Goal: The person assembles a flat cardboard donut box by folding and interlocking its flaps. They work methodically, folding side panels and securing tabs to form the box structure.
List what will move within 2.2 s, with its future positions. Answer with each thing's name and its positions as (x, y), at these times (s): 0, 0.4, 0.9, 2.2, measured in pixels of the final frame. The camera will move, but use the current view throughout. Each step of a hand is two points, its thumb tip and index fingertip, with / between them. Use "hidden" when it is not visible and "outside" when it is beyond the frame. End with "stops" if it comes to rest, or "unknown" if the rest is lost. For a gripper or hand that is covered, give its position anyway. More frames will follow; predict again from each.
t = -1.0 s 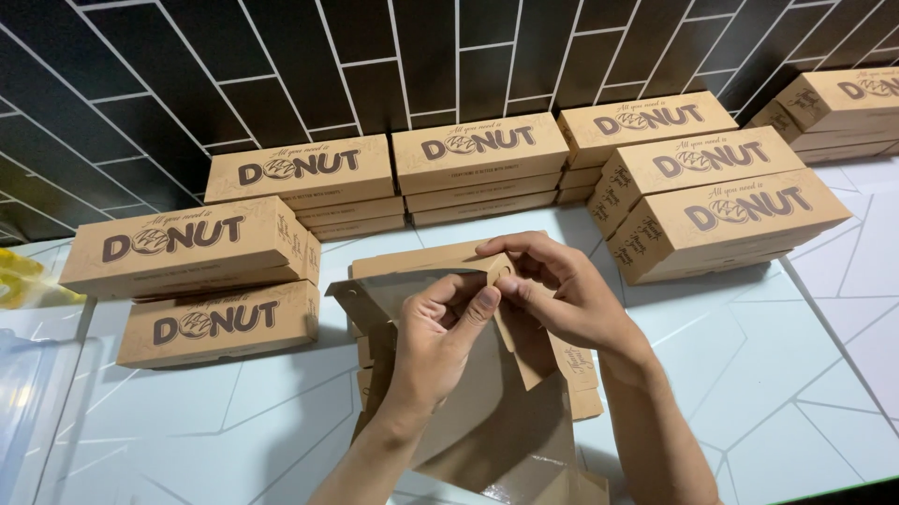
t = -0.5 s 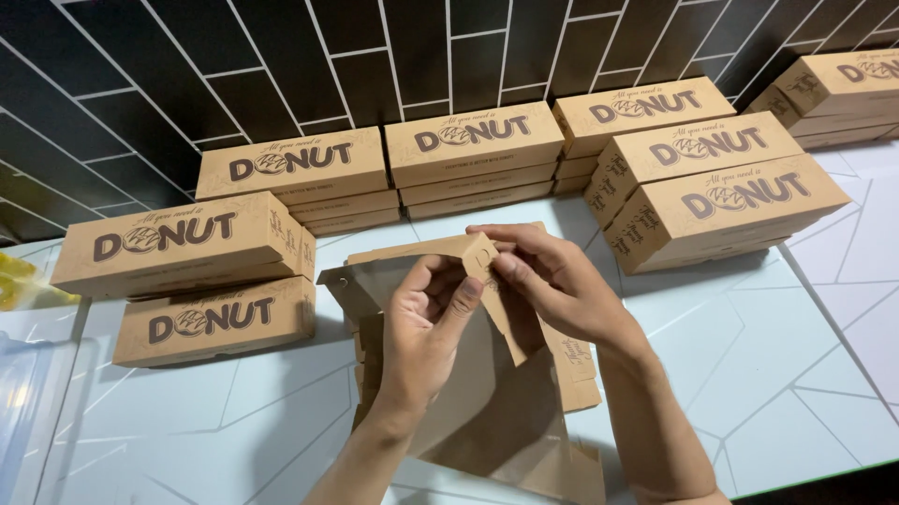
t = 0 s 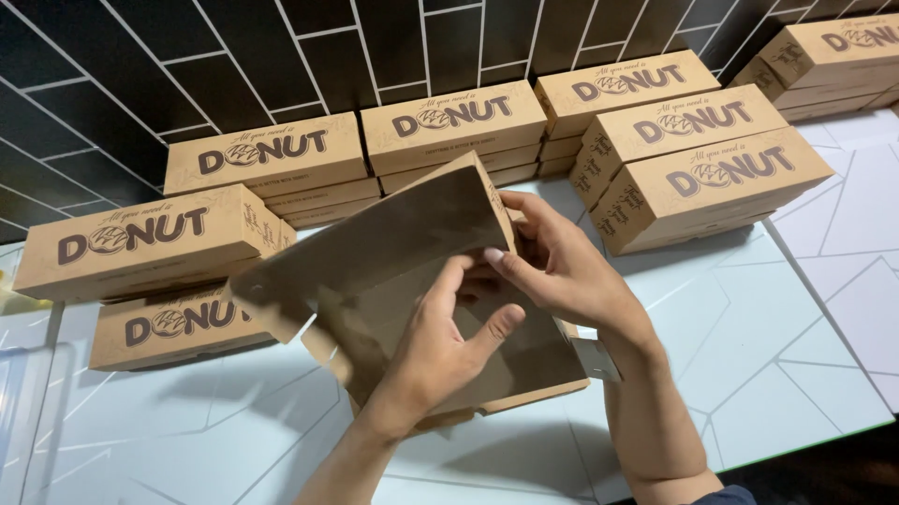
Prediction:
unfolded cardboard donut box: (414, 288) (425, 274) (434, 270) (425, 282)
left hand: (525, 313)/(500, 261) (513, 314)/(490, 313) (515, 303)/(511, 307) (453, 263)/(451, 249)
right hand: (489, 253)/(481, 188) (502, 244)/(495, 190) (503, 242)/(479, 202) (513, 344)/(479, 249)

